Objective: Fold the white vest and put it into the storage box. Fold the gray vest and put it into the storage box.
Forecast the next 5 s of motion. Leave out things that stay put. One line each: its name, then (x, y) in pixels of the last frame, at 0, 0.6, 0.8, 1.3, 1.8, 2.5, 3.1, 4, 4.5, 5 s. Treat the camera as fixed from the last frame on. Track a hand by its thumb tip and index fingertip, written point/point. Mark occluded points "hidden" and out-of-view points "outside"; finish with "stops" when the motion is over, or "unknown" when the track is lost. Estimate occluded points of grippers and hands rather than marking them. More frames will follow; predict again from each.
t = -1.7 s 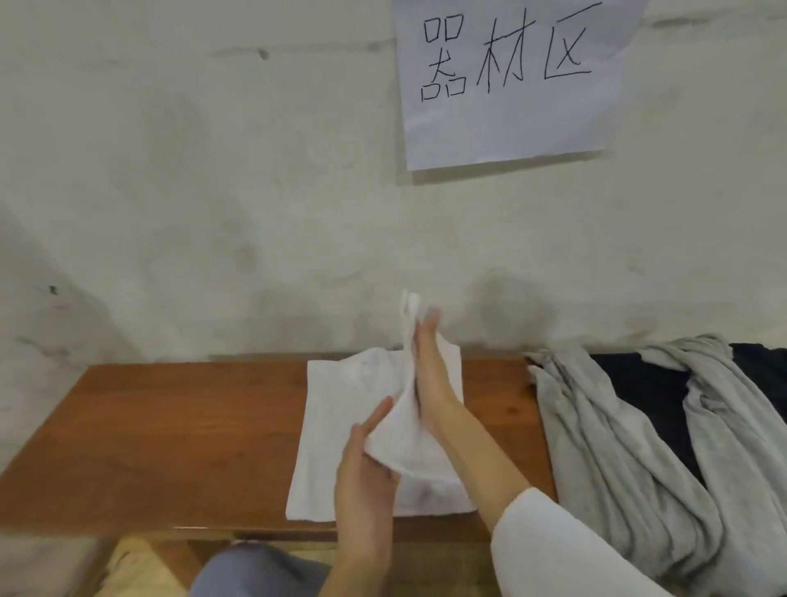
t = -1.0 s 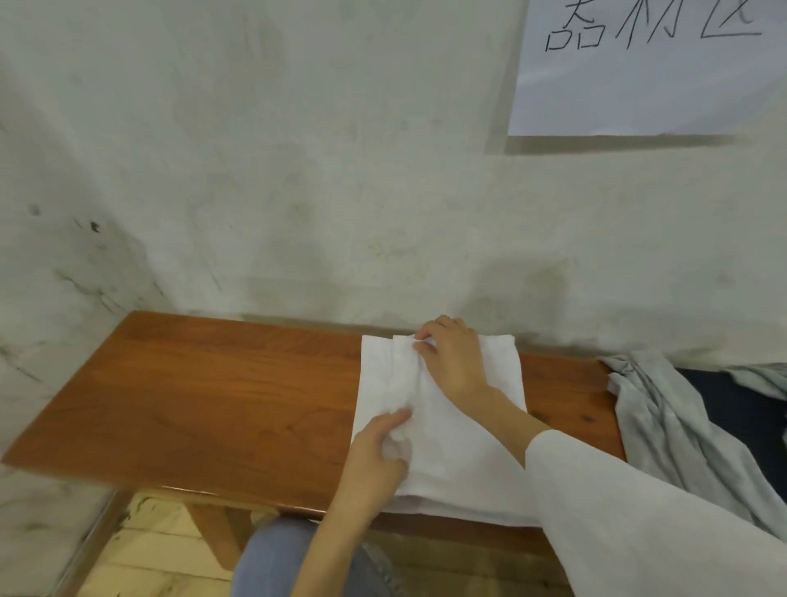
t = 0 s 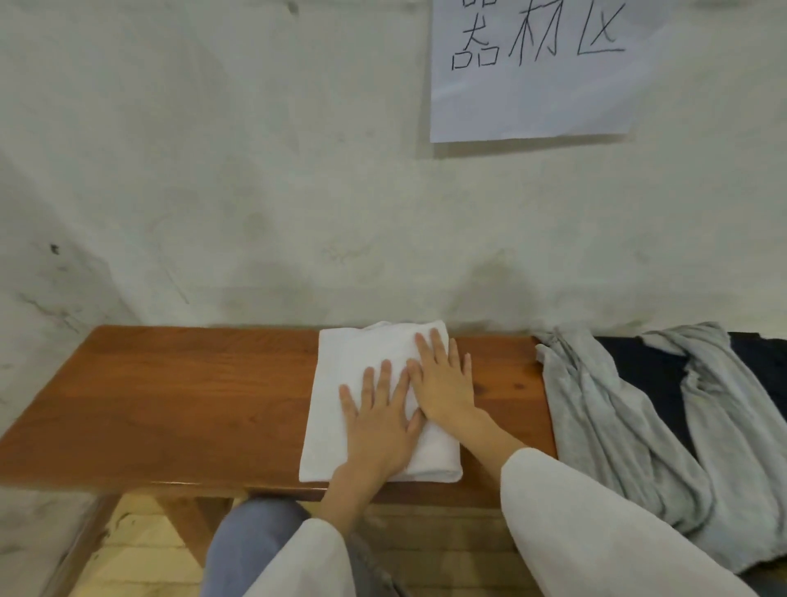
white vest: (381, 402) (393, 407) (399, 414) (538, 426) outside outside outside outside outside outside
left hand: (418, 404)/(399, 371) (379, 366)/(392, 326) (438, 355)/(460, 355) (511, 344)/(524, 332) outside outside outside outside outside (743, 472)/(779, 482)
right hand: (412, 360)/(421, 328) (419, 398)/(436, 368) (421, 413)/(448, 373) (582, 396)/(580, 383) outside outside outside outside outside (774, 495)/(759, 482)

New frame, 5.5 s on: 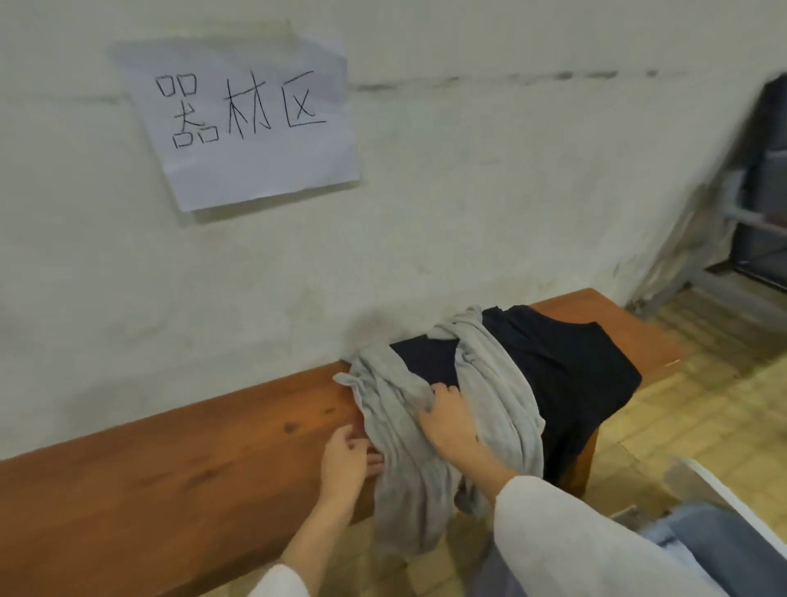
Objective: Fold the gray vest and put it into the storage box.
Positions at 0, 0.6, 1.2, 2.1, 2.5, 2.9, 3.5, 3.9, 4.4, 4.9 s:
gray vest: (403, 449) (356, 441) (275, 476) (299, 478) (293, 466) (308, 473) (304, 473) (304, 463) (314, 493) (285, 448)
left hand: (361, 444)/(355, 429) (308, 430)/(319, 426) (225, 425)/(254, 426) (180, 479)/(182, 488) (128, 390)/(137, 385) (160, 413)/(143, 394) (200, 478)/(196, 471) outside outside (66, 581)/(116, 514)
right hand: (421, 406)/(431, 395) (311, 422)/(316, 430) (239, 393)/(231, 403) (369, 417)/(382, 420) (384, 330)/(379, 339) (370, 347)/(366, 352) (383, 414)/(392, 425) (416, 427)/(407, 432) (452, 503)/(468, 518) (448, 418)/(425, 396)

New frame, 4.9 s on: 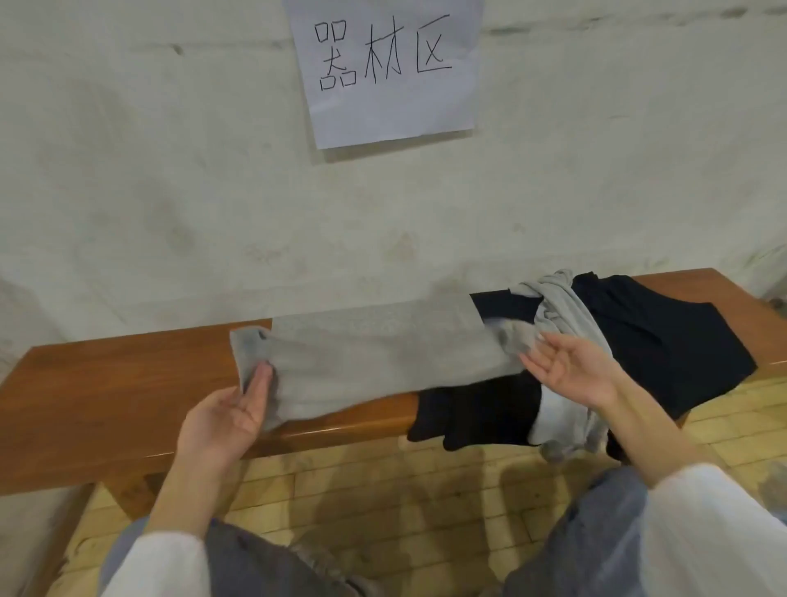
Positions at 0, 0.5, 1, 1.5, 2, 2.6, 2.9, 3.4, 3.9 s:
gray vest: (381, 359) (382, 355) (384, 350) (398, 377) (392, 375) (400, 375) (399, 378) (398, 373) (392, 380)
left hand: (251, 394)/(266, 373) (289, 409)/(279, 423) (247, 358)/(248, 367) (300, 443)/(295, 418) (293, 415)/(285, 425) (293, 346)/(284, 355) (274, 345)/(265, 359) (274, 365)/(256, 366) (270, 417)/(265, 425)
right hand: (540, 346)/(515, 332) (482, 366)/(500, 377) (517, 321)/(510, 318) (523, 369)/(522, 357) (497, 336)/(505, 340) (478, 300)/(490, 304) (465, 317)/(490, 326) (478, 322)/(504, 311) (513, 369)/(511, 364)

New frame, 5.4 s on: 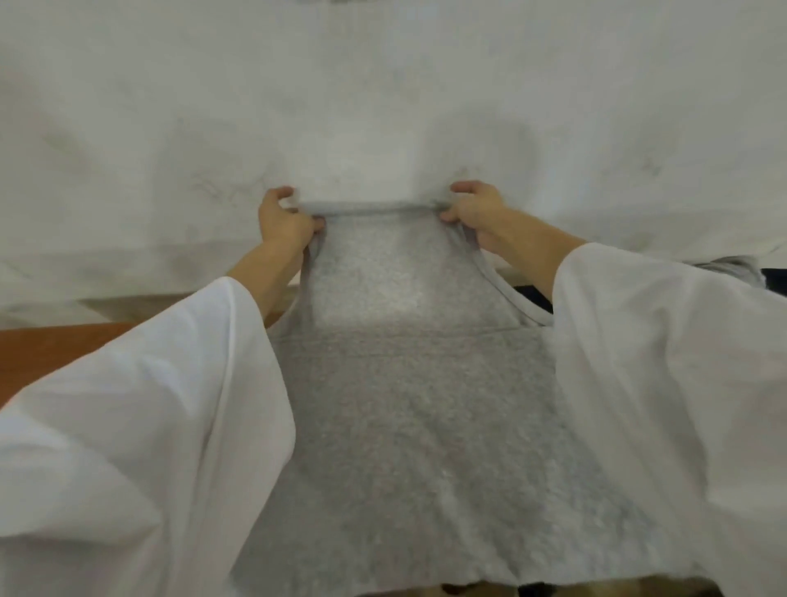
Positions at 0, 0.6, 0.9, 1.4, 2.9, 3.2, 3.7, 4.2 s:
gray vest: (412, 406) (420, 352) (442, 442) (436, 445) (416, 423) (411, 423) (408, 416) (415, 429)
left hand: (323, 227)/(300, 197) (307, 47)/outside (345, 419)/(350, 410) (278, 517)/(267, 467) (429, 359)/(409, 310) (303, 327)/(297, 306) (223, 331)/(216, 331) (311, 429)/(283, 384)
right hand: (442, 221)/(449, 193) (504, 59)/(509, 19) (572, 353)/(524, 295) (566, 572)/(537, 470) (576, 300)/(589, 294) (569, 292)/(592, 304) (574, 305)/(591, 296) (512, 421)/(527, 403)

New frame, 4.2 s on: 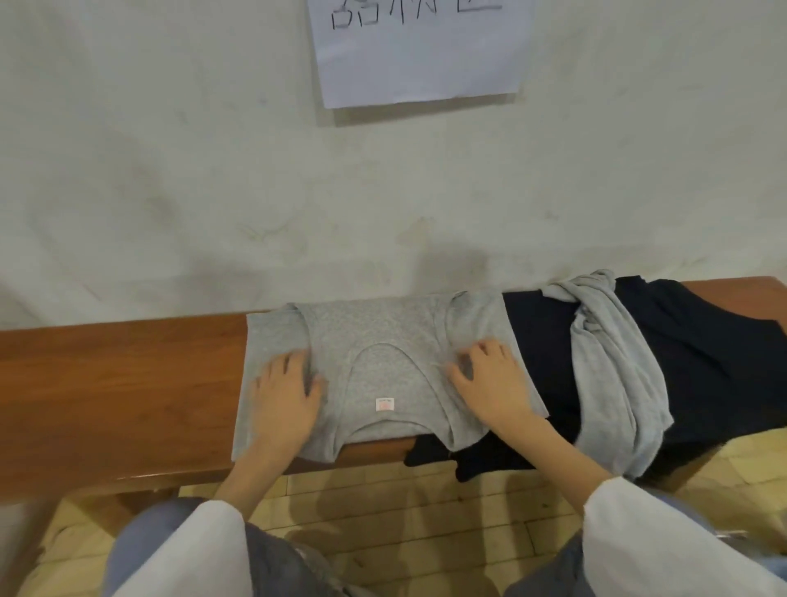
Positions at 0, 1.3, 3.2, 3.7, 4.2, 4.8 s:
gray vest: (387, 372) (382, 364) (376, 356) (287, 362) (279, 372) (300, 372)
left hand: (322, 368)/(303, 348) (311, 438)/(330, 413) (306, 315)/(333, 309) unknown
right hand: (446, 361)/(461, 358) (463, 418)/(445, 406) unknown

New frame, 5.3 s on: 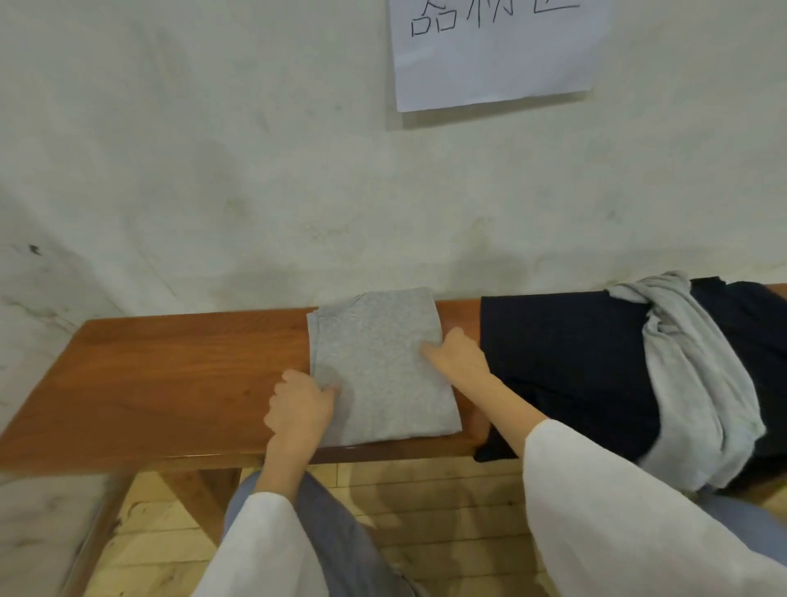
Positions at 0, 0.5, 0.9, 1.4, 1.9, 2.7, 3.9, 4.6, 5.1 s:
gray vest: (381, 367) (475, 390) outside outside outside outside outside outside outside
left hand: (333, 384)/(298, 387) (417, 390)/(420, 330) outside outside outside outside outside outside outside
right hand: (423, 342)/(442, 344) (505, 338)/(501, 310) outside outside outside outside outside outside outside

